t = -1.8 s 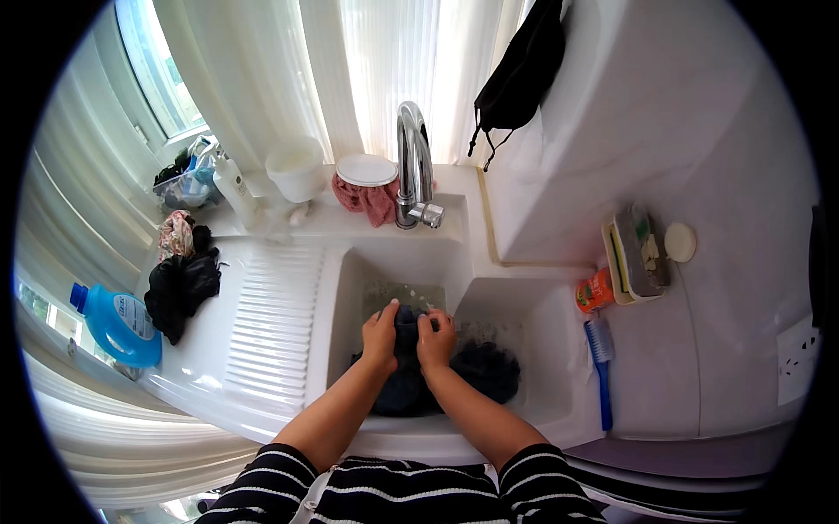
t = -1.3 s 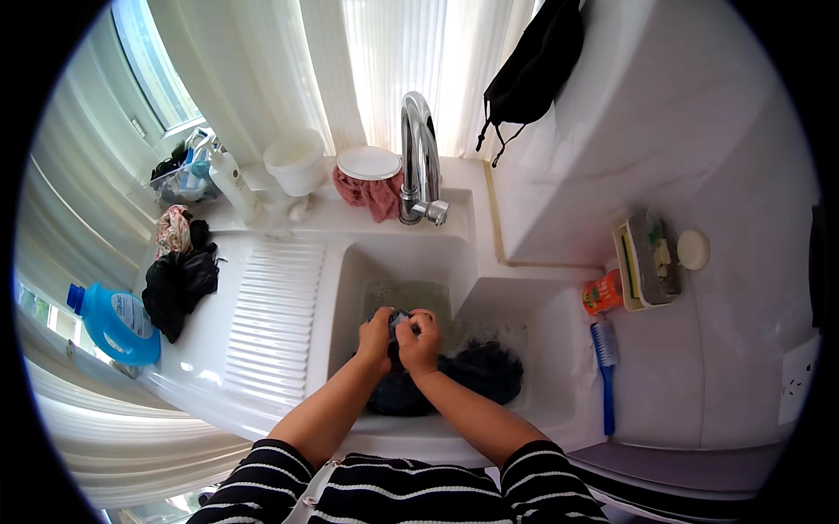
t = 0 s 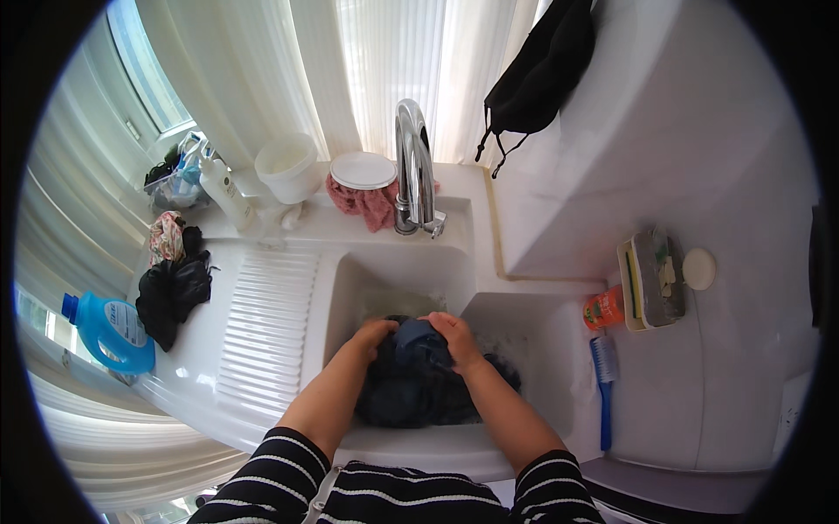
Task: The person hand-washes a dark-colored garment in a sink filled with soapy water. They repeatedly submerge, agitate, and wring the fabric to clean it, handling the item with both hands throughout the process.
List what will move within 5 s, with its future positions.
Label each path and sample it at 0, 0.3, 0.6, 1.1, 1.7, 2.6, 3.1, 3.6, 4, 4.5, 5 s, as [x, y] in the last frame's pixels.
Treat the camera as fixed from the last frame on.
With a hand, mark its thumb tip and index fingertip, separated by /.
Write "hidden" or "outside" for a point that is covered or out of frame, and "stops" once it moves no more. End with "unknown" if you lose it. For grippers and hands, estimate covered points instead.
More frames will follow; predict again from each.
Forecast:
dark blue garment: [419, 380] [405, 408] [409, 388] [402, 399] [411, 377] [406, 385] [412, 389] [436, 390] [408, 381] [414, 389] [406, 383]
left hand: [398, 321]/[393, 323] [384, 303]/[397, 319] [391, 315]/[405, 325] [387, 323]/[398, 334] [387, 309]/[379, 312] [372, 300]/[393, 304] [392, 322]/[402, 330] [380, 314]/[390, 325] [385, 313]/[390, 325] [400, 329]/[398, 304] [369, 301]/[383, 304]
right hand: [433, 314]/[421, 317] [380, 352]/[402, 356] [402, 335]/[414, 320] [397, 343]/[403, 337] [416, 315]/[422, 308] [396, 331]/[407, 305] [414, 328]/[425, 332] [374, 349]/[389, 353] [400, 317]/[410, 326] [409, 345]/[405, 315] [397, 340]/[398, 323]

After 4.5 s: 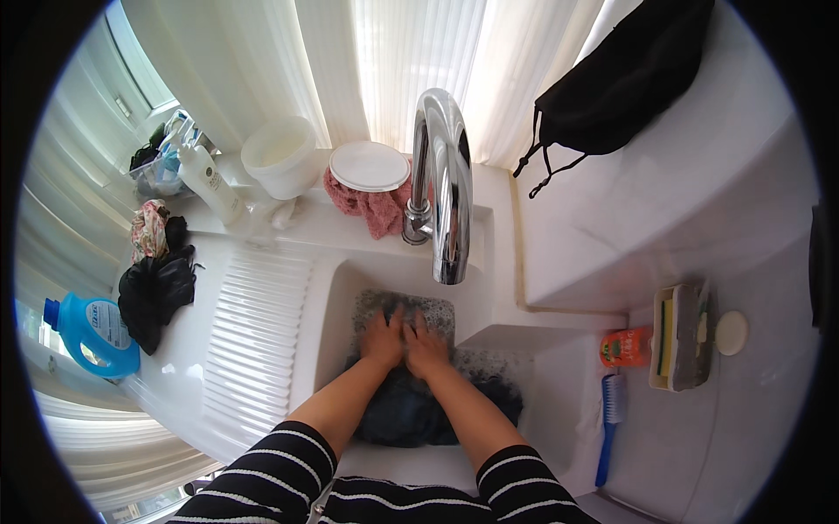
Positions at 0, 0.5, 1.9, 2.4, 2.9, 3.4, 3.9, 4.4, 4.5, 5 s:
dark blue garment: [410, 401] [403, 402] [406, 404] [406, 393] [443, 410] [407, 408] [409, 401] [408, 405] [416, 397] [406, 416]
left hand: [399, 337]/[398, 309] [366, 312]/[382, 312] [389, 334]/[380, 302] [376, 308]/[389, 309] [388, 338]/[396, 346] [393, 340]/[400, 349] [396, 340]/[377, 311] [391, 338]/[400, 343] [395, 342]/[406, 349] [392, 343]/[398, 350]
right hand: [408, 354]/[405, 321] [396, 358]/[397, 340] [409, 360]/[400, 342] [409, 343]/[411, 330] [389, 373]/[399, 371] [403, 349]/[412, 357] [403, 361]/[404, 329] [413, 366]/[404, 355] [426, 364]/[419, 348] [397, 367]/[404, 366]

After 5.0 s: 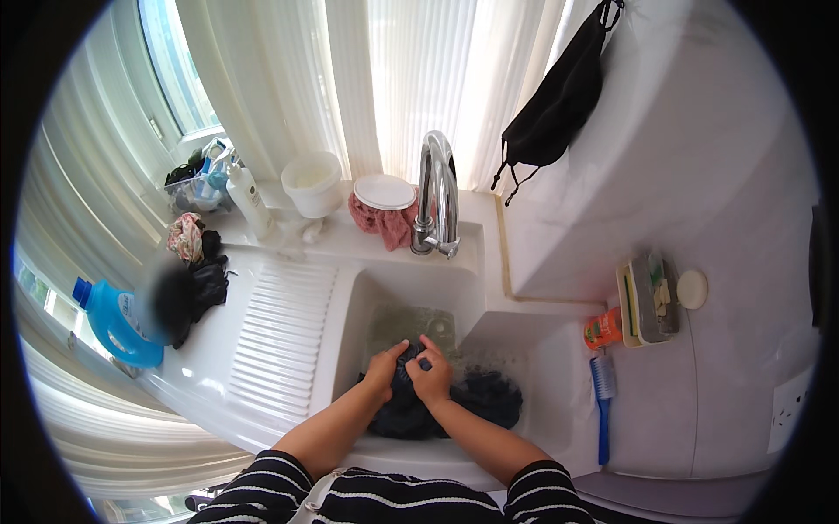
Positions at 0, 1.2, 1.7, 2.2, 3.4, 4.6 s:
dark blue garment: [416, 409] [417, 409] [422, 402] [445, 400] [425, 391] [418, 396]
left hand: [402, 343]/[407, 351] [391, 327]/[403, 334] [408, 337]/[412, 342] [396, 333]/[404, 345] [400, 336]/[404, 339] [401, 335]/[382, 334]
right hand: [407, 362]/[413, 362] [410, 367]/[398, 366] [422, 338]/[428, 340] [391, 364]/[399, 363] [432, 345]/[425, 329] [403, 358]/[405, 330]

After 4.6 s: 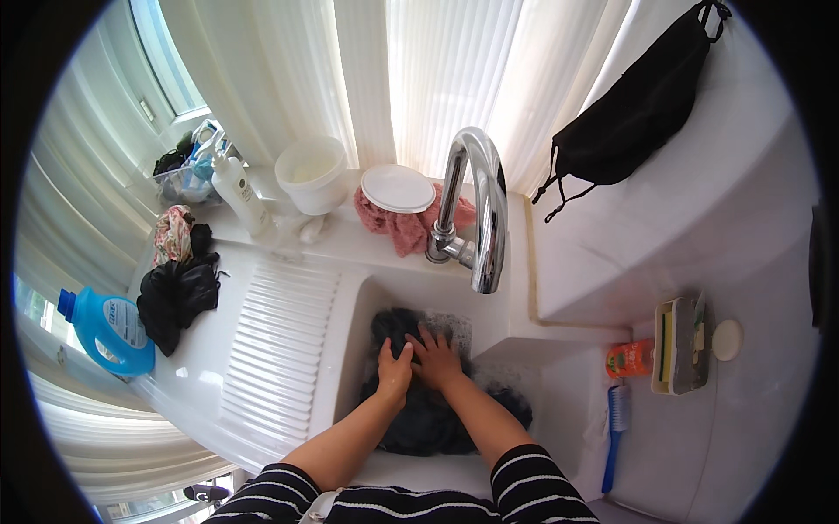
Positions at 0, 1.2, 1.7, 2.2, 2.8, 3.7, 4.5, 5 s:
dark blue garment: [423, 407] [451, 422] [427, 413] [424, 405] [420, 424] [423, 399] [415, 402] [433, 409]
left hand: [408, 344]/[387, 338] [398, 346]/[411, 360] [392, 336]/[400, 341] [410, 352]/[396, 330] [392, 317]/[415, 335] [398, 322]/[385, 322] [403, 365]/[384, 348] [443, 397]/[450, 376]
right hand: [409, 365]/[413, 334] [396, 383]/[406, 383] [428, 336]/[436, 336] [417, 344]/[420, 325] [402, 370]/[414, 349] [440, 337]/[450, 336] [417, 363]/[436, 332] [452, 383]/[466, 349]

